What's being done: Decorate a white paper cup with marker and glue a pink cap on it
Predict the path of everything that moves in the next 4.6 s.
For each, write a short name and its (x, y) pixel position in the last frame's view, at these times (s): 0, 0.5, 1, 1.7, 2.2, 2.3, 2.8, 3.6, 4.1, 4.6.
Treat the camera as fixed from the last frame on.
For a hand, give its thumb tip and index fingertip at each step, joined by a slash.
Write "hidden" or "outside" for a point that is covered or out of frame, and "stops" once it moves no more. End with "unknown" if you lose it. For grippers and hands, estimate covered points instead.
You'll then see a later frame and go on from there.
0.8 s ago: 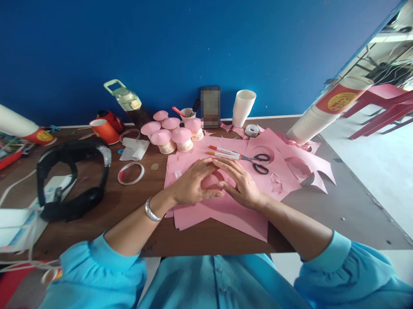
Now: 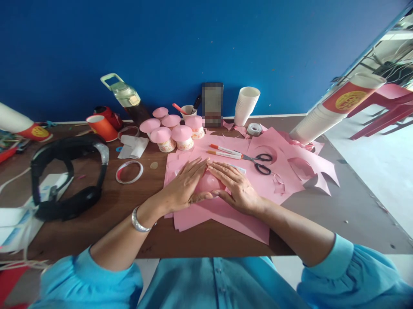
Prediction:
left hand: (210, 198)/(212, 161) (209, 204)/(210, 166) (216, 198)/(214, 169) (199, 170)/(199, 169) (213, 174)/(200, 184) (214, 174)/(200, 183) (213, 174)/(200, 182) (228, 200)/(233, 163) (229, 194)/(237, 178) (232, 191)/(234, 188)
right hand: (212, 195)/(207, 166) (212, 200)/(210, 164) (205, 195)/(201, 167) (206, 197)/(204, 165) (206, 196)/(204, 165) (206, 195)/(204, 165) (208, 195)/(207, 162) (234, 164)/(233, 149) (237, 162)/(239, 146) (235, 163)/(235, 149)

